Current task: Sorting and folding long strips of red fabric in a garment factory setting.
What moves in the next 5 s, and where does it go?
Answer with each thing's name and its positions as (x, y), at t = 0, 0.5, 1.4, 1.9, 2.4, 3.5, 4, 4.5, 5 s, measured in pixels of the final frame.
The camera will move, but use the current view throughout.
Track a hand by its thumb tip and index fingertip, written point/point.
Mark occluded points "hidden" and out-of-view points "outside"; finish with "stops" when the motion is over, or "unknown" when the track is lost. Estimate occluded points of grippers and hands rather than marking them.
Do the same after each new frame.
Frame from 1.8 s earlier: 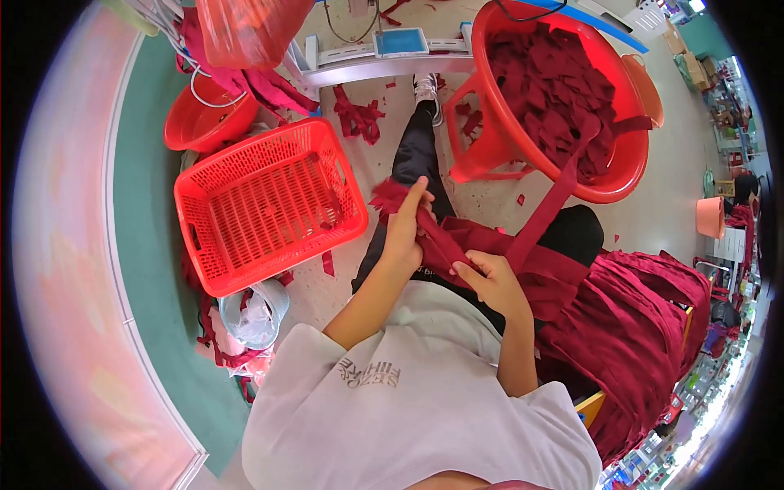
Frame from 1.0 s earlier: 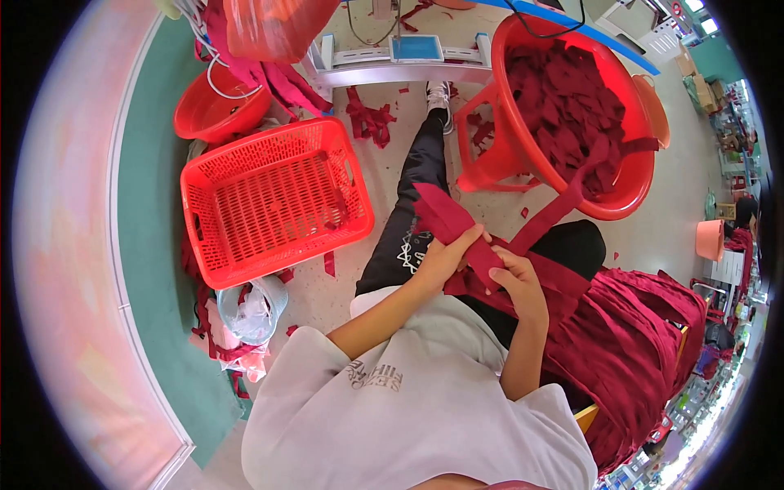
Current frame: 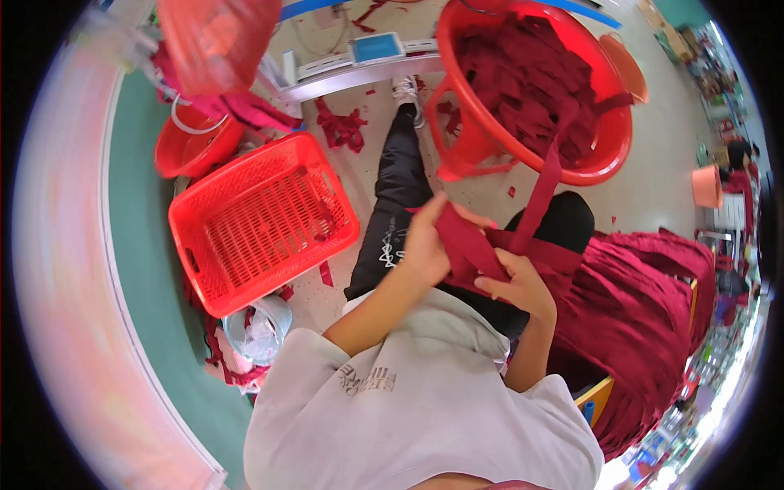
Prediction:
bundle of long red fabric strips: (514, 255) (481, 255) (499, 267) (493, 263) (491, 276) (478, 291) (479, 290) (488, 245) (473, 251)
long red fabric strip: (527, 227) (644, 367) hidden hidden hidden hidden hidden hidden hidden
long red fabric strip: hidden hidden (543, 117) (587, 93) (473, 201) (502, 188) (500, 189) (562, 223) (641, 359)
left hand: (446, 193)/(466, 212) (290, 175)/(290, 191) (385, 208)/(384, 237) (398, 198)/(399, 224) (436, 185)/(457, 204) (469, 205)/(484, 211) (480, 209)/(487, 219) (354, 148)/(360, 177) (281, 162)/(286, 178)
right hand: (485, 275)/(486, 270) (674, 372)/(686, 376) (543, 119)/(538, 118) (610, 111)/(608, 88) (463, 189)/(454, 169) (486, 234)/(490, 211) (485, 233)/(489, 214) (539, 268)/(542, 244) (674, 373)/(673, 366)

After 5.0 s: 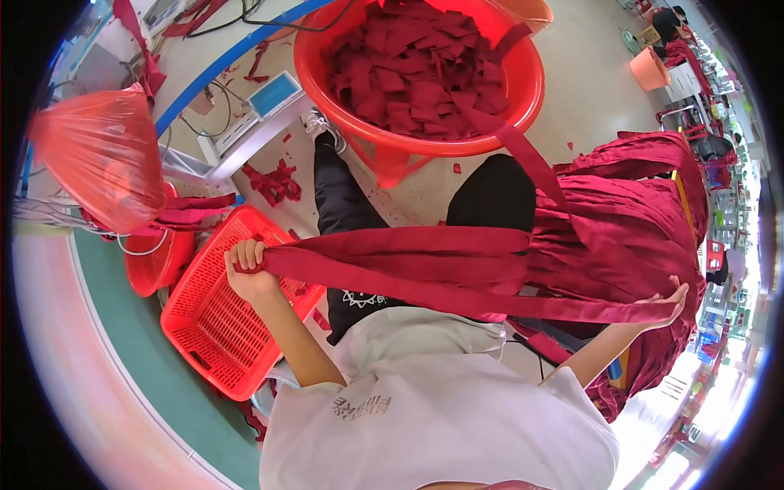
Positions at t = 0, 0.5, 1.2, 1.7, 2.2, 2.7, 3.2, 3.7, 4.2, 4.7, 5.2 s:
bundle of long red fabric strips: (429, 255) (429, 255) (432, 269) (431, 266) (454, 271) (435, 285) (451, 291) (452, 288) (450, 291) (446, 291) (452, 294)
long red fabric strip: (631, 310) (628, 331) hidden hidden hidden hidden hidden hidden hidden hidden hidden
long red fabric strip: hidden hidden hidden (458, 80) (279, 92) (435, 218) (420, 204) (411, 197) (407, 188) (409, 185) (415, 191)
left hand: (224, 250)/(233, 262) (220, 253)/(228, 263) (242, 258)/(252, 268) (256, 262)/(265, 272) (370, 230)/(384, 248) (362, 208)/(384, 202) (444, 233)/(445, 227) (429, 236)/(434, 239) (402, 223)/(429, 224) (399, 228)/(422, 221) (423, 230)/(439, 230)
right hand: (686, 289)/(683, 280) (693, 286)/(698, 279) (475, 97)/(473, 85) (454, 67)/(439, 61) (450, 36)/outside (489, 256)/(463, 235) (470, 227)/(458, 224) (417, 212)/(407, 211) (425, 244)/(414, 212) (436, 250)/(422, 213) (435, 245)/(421, 205)

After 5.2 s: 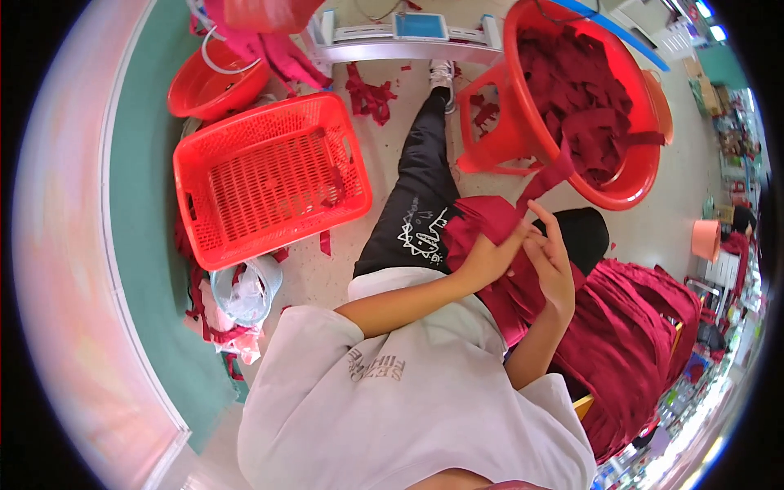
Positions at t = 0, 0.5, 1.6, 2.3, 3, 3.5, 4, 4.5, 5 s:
bundle of long red fabric strips: (508, 292) (502, 254) (479, 267) (478, 263) (531, 281) (531, 288) (523, 259) (508, 259) (514, 259)
long red fabric strip: (537, 190) (621, 295) hidden hidden hidden hidden hidden hidden hidden
long red fabric strip: hidden hidden hidden (577, 131) (751, 196) (648, 297) (556, 239) (539, 260) (556, 252)
left hand: (523, 224)/(529, 233) (384, 119)/(375, 141) (332, 135)/(334, 151) (336, 154)/(340, 170) (494, 149)/(502, 175) (576, 173)/(589, 193) (567, 282)/(568, 285) (550, 285)/(555, 275) (554, 283)/(557, 269)
right hand: (526, 242)/(535, 203) (625, 309)/(632, 296) (611, 201)/(610, 201) (574, 133)/(572, 125) unknown

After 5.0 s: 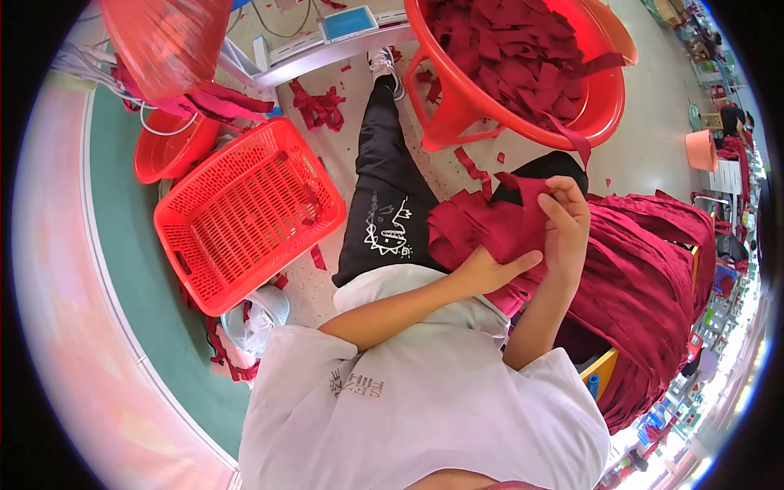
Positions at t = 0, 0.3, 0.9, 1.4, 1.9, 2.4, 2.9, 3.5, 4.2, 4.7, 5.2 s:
bundle of long red fabric strips: (484, 233) (482, 231) (480, 229) (486, 231) (492, 241) (488, 239) (485, 240) (474, 244) (477, 238) (511, 282) (550, 341)
long red fabric strip: (527, 214) (524, 223) (519, 234) (521, 240) hidden hidden hidden hidden hidden hidden hidden
left hand: (532, 248)/(534, 232) (525, 236)/(528, 230) (515, 224)/(525, 224) (516, 209)/(540, 211) (423, 135)/(430, 161) (405, 169)/(403, 185) (406, 167)/(407, 180) (399, 165)/(397, 179) (397, 156)/(392, 171) (461, 150)/(448, 188) (629, 219)/(604, 235)
right hand: (542, 198)/(546, 182) (547, 220)/(548, 199) (539, 250)/(548, 231) (533, 264)/(542, 228) (547, 242)/(546, 230) (543, 133)/(544, 128) (546, 109)/(545, 110) (515, 271)/(521, 276) (537, 233)/(537, 229) (523, 230)/(516, 207) (511, 333)/(514, 278)

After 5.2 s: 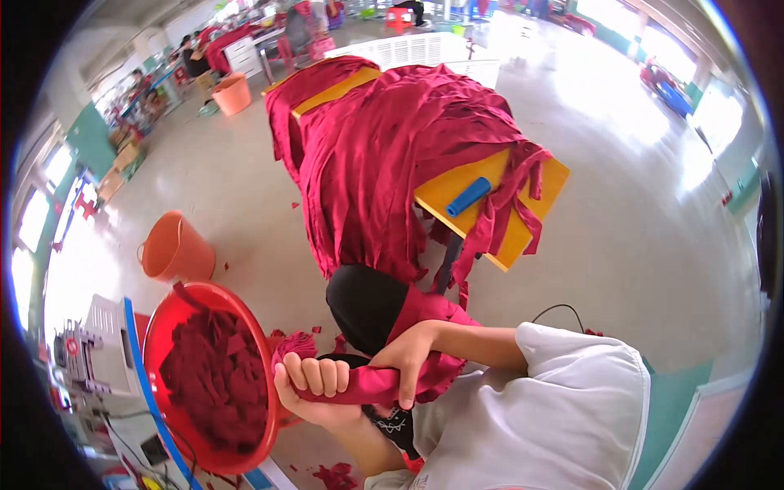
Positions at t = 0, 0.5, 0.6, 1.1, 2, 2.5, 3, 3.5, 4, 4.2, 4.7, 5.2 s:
bundle of long red fabric strips: (410, 361) (412, 351) (413, 348) (422, 342) (426, 339) (426, 339) (383, 346) (429, 326) (454, 218) (443, 160) (393, 173) (380, 163)
left hand: (275, 366)/(299, 387) (291, 320)/(305, 343) (287, 322)/(302, 343) (295, 314)/(308, 336) (296, 318)/(309, 336) (298, 315)/(311, 333) (286, 313)/(300, 333) (263, 231)/(279, 271) (241, 114)/(237, 152) (229, 138)/(226, 158) (195, 248)/(198, 258) (283, 277)/(287, 281)
right hand: (411, 413)/(374, 408) (408, 398)/(388, 390) (404, 393)/(386, 385) (390, 381)/(383, 379) (386, 378)/(380, 375) (386, 374)/(389, 372) (404, 342)/(392, 316) (545, 290)/(555, 282) (668, 231)/(672, 232) (643, 140)/(652, 136) (510, 75)/(510, 68) (482, 6)/(475, 0)

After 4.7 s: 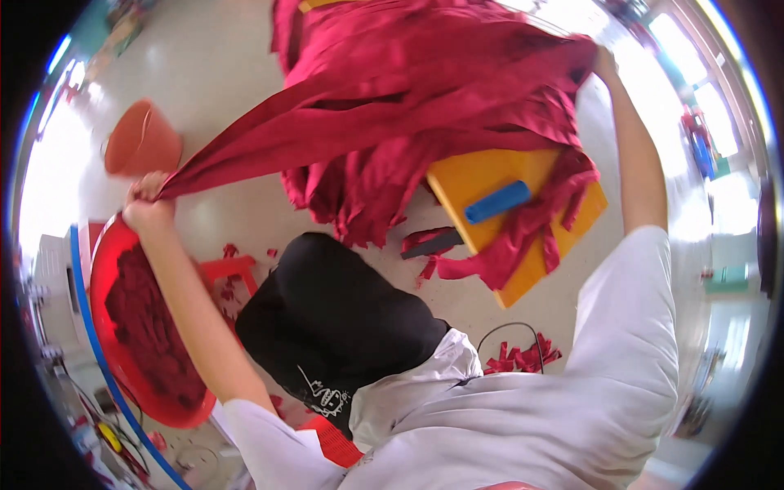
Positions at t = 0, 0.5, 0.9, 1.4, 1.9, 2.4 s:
bundle of long red fabric strips: (404, 104) (391, 89) (410, 112) (411, 107) (413, 90) (418, 104)
left hand: (133, 182)/(136, 196) (243, 197)/(246, 204) (300, 233)/(303, 234) (309, 247)/(326, 251) (317, 240)/(324, 243) (300, 256)/(308, 257)
right hand: (587, 53)/(589, 46) outside (558, 12)/(552, 1) (535, 19)/(528, 3) outside (528, 3)/outside

